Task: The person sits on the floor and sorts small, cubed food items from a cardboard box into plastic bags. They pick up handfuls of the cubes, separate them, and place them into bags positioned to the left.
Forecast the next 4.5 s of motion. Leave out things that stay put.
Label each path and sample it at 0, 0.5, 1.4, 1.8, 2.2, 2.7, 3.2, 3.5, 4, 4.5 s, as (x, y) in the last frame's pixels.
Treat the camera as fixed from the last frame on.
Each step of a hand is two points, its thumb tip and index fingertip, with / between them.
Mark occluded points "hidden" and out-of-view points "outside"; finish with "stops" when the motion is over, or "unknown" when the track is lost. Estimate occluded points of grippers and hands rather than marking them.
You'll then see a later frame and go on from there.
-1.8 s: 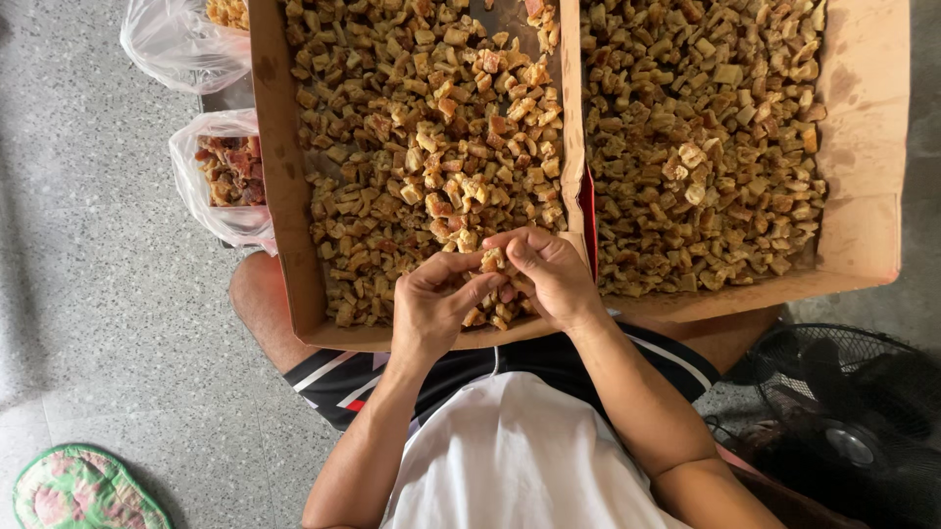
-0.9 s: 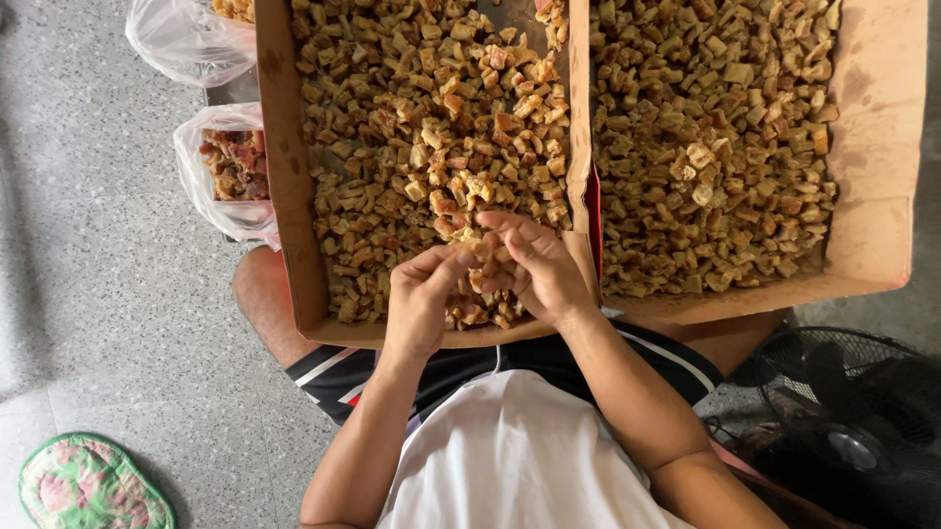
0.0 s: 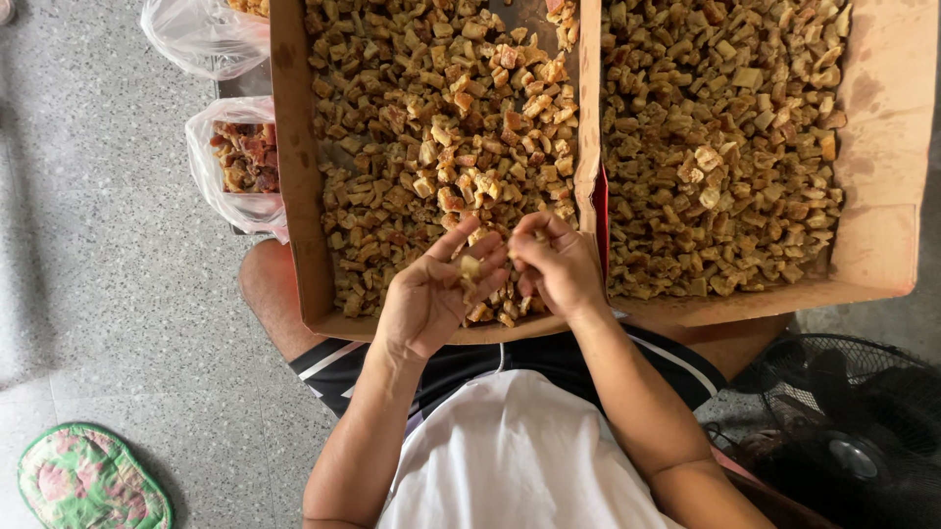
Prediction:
handful of golden food cubes: (482, 267) (478, 266) (511, 268) (609, 232) hidden hidden hidden hidden hidden hidden
handful of golden food cubes: hidden hidden hidden hidden hidden (470, 264) (475, 242) (476, 253) stops
left hand: (449, 269)/(473, 222) (468, 280)/(467, 217) (497, 258)/(501, 251) (474, 253)/(469, 228) (498, 282)/(444, 213) (443, 209)/(459, 209) (412, 239)/(440, 200) (420, 238)/(456, 203) (441, 242)/(472, 216) (469, 265)/(468, 235)
right hand: (515, 238)/(515, 238) (474, 288)/(476, 275) (520, 232)/(502, 244) (638, 194)/(615, 201) (619, 204)/(632, 181) (484, 308)/(507, 215) (513, 257)/(509, 226) (501, 269)/(495, 241) (491, 280)/(486, 248) (484, 260)/(478, 238)

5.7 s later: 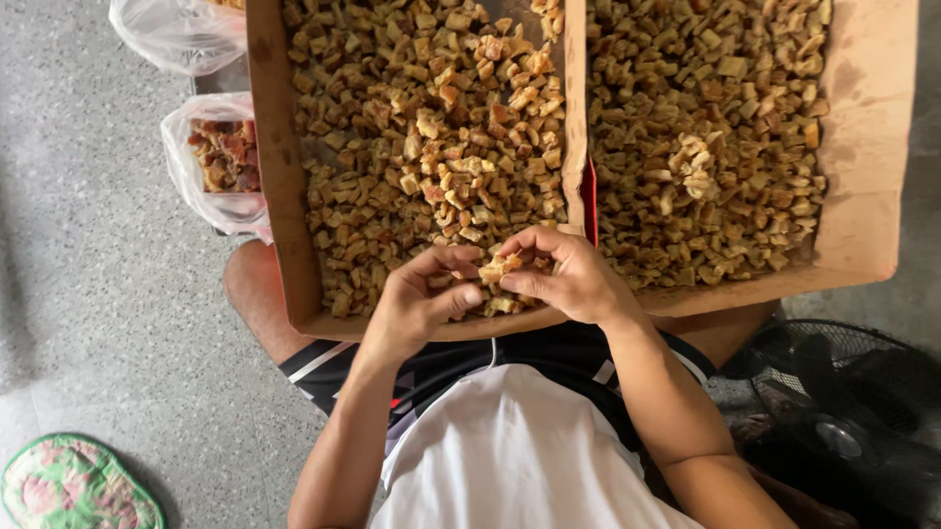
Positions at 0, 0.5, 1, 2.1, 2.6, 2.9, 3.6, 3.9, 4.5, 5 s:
handful of golden food cubes: (497, 270) (504, 261) (491, 255) (490, 245) (486, 241) (510, 247) hidden hidden hidden hidden
handful of golden food cubes: hidden hidden hidden hidden hidden hidden hidden (485, 256) (421, 261) (482, 245)
left hand: (476, 291)/(475, 257) (493, 283)/(492, 256) (492, 274)/(494, 243) (472, 253)/(486, 251) (464, 236)/(479, 235) (439, 234)/(451, 217) (471, 277)/(471, 255) (476, 272)/(472, 237) (405, 242)/(416, 229) (434, 254)/(448, 228)
right hand: (508, 283)/(501, 261) (523, 260)/(514, 244) (505, 247)/(492, 231) (495, 256)/(486, 246) (489, 248)/(483, 240) (539, 216)/(527, 224) (692, 179)/(698, 161) (513, 287)/(493, 254) (472, 201)/(474, 156) (510, 243)/(474, 212)

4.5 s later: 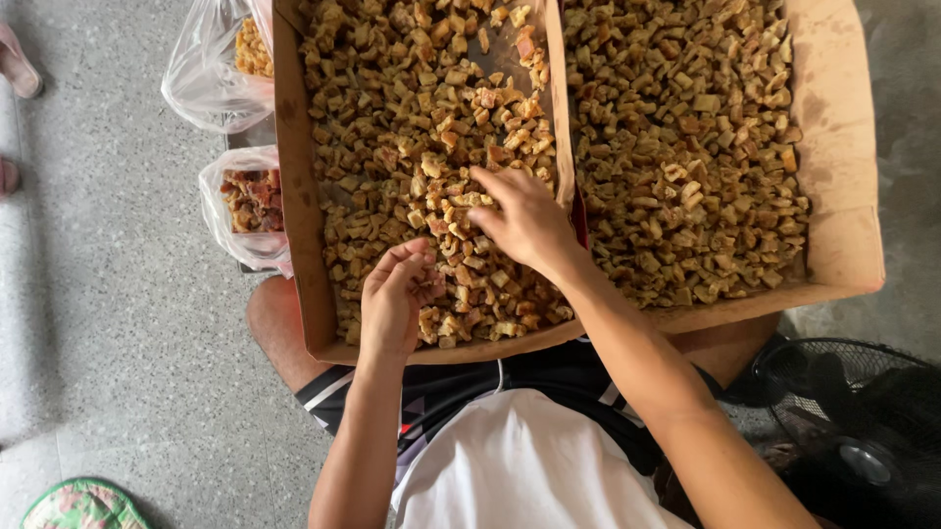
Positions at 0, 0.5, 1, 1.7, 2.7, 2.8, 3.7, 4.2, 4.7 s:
handful of golden food cubes: (428, 273) (482, 254) (483, 275) (473, 264) (494, 274) (491, 275) hidden hidden hidden
left hand: (414, 256)/(424, 245) (439, 263)/(452, 241) (469, 264)/(479, 256) (452, 272)/(459, 242) (484, 288)/(483, 270) (476, 280)/(475, 265) (462, 327)/(436, 254) (453, 257)/(437, 240) (427, 239)/(447, 227)
right hand: (474, 220)/(474, 182) (506, 251)/(475, 226) (503, 272)/(478, 273) (495, 278)/(489, 252) (510, 266)/(497, 263) (508, 265)/(495, 261) (637, 201)/(670, 160) (504, 295)/(484, 234) (512, 232)/(489, 218)

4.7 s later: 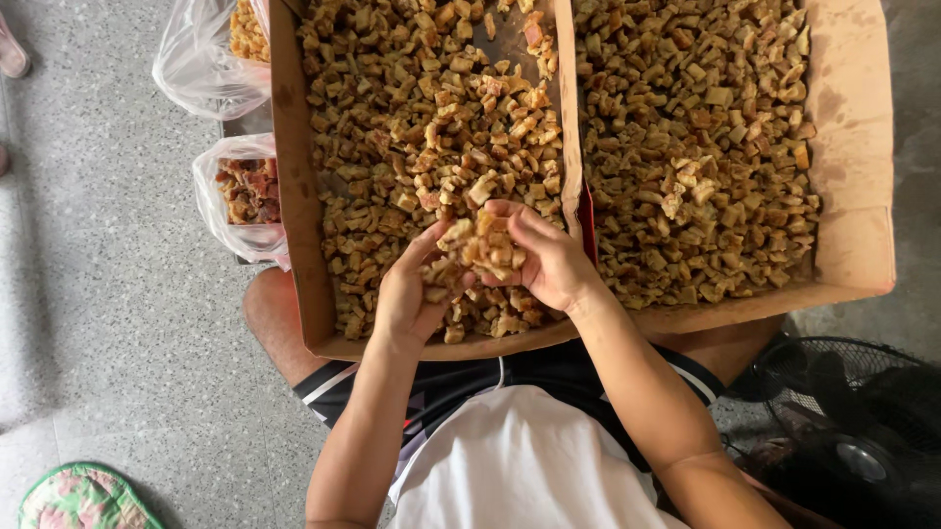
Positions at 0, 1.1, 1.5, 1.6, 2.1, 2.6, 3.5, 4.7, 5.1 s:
handful of golden food cubes: (479, 250) (492, 249) (496, 258) (491, 263) (486, 270) (482, 277) (496, 259) (495, 265) (503, 258)
left hand: (425, 233)/(446, 220) (423, 261)/(447, 222) (439, 259)/(442, 228) (442, 259)/(439, 230) (459, 263)/(457, 250) (422, 251)/(449, 241) (459, 267)/(462, 270) (430, 265)/(434, 253) (460, 260)/(459, 254)
right hand: (513, 226)/(489, 211) (552, 208)/(509, 209) (538, 224)/(519, 234) (516, 240)/(508, 251) (471, 284)/(471, 264) (478, 270)/(461, 254) (552, 209)/(482, 215) (532, 225)/(499, 237) (534, 221)/(504, 226)

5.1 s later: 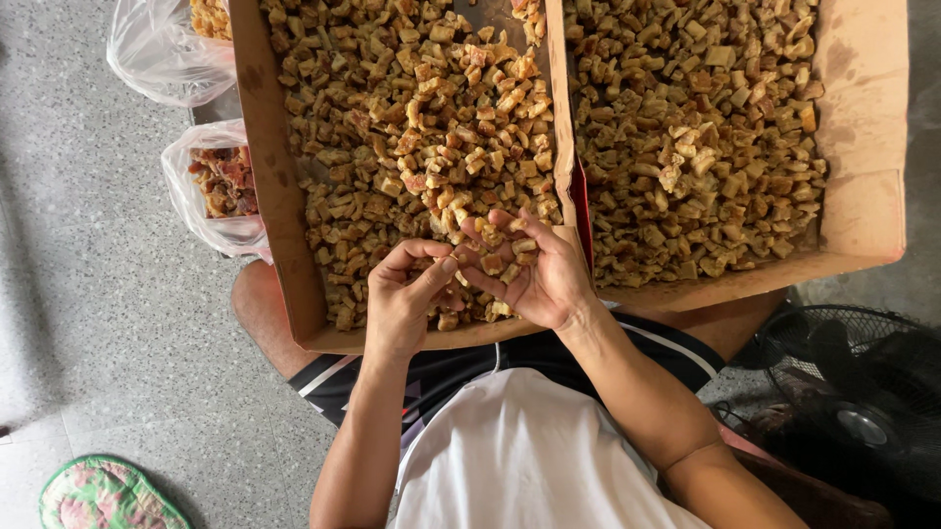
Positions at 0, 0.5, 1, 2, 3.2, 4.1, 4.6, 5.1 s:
handful of golden food cubes: (497, 253) (509, 281) (692, 160) hidden hidden hidden hidden hidden
handful of golden food cubes: hidden hidden hidden hidden (469, 247) (452, 263) (456, 249) (456, 256)
left hand: (450, 257)/(450, 251) (536, 280)/(541, 255) (403, 237)/(393, 216) (437, 232)/(406, 194) (401, 240)/(411, 230) (416, 242)/(436, 226) (434, 248)/(439, 231) (425, 246)/(444, 238)
right hand: (530, 211)/(497, 218) (518, 227)/(479, 236) (676, 156)/(687, 128) (436, 202)/(450, 183) (515, 198)/(470, 192) (471, 249)/(455, 241) (472, 263)/(464, 239) (472, 246)/(459, 238)

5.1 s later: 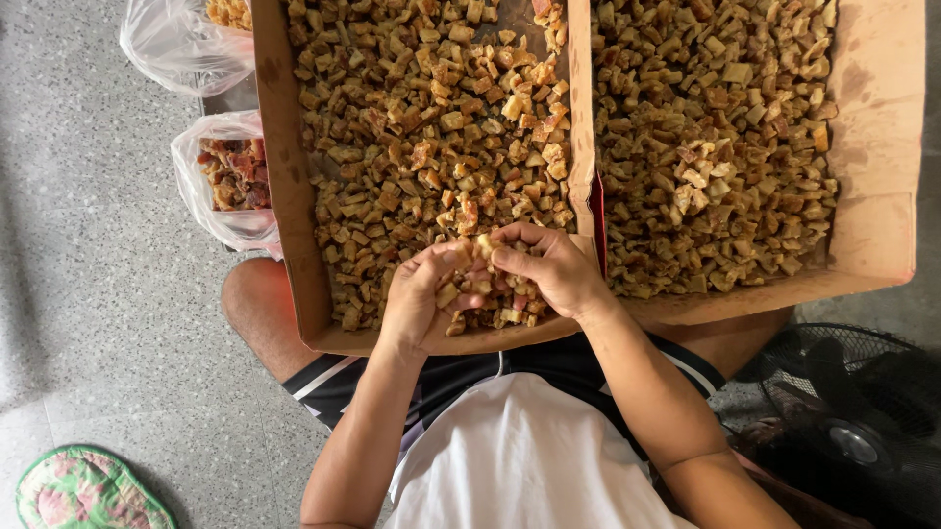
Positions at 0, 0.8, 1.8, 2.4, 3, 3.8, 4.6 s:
handful of golden food cubes: (479, 262) (492, 264) (495, 257) (496, 253) (491, 264) (570, 229) (689, 170)
left hand: (448, 250)/(467, 243) (422, 242)/(460, 226) (429, 247)/(440, 253) (424, 247)/(445, 251) (417, 247)/(433, 250) (442, 251)/(451, 235) (447, 254)/(428, 226)
right hand: (497, 253)/(483, 244) (516, 243)/(489, 211) (543, 222)/(486, 203) (536, 220)/(507, 203) (535, 222)/(490, 206) (598, 188)/(578, 184) (502, 293)/(499, 202)

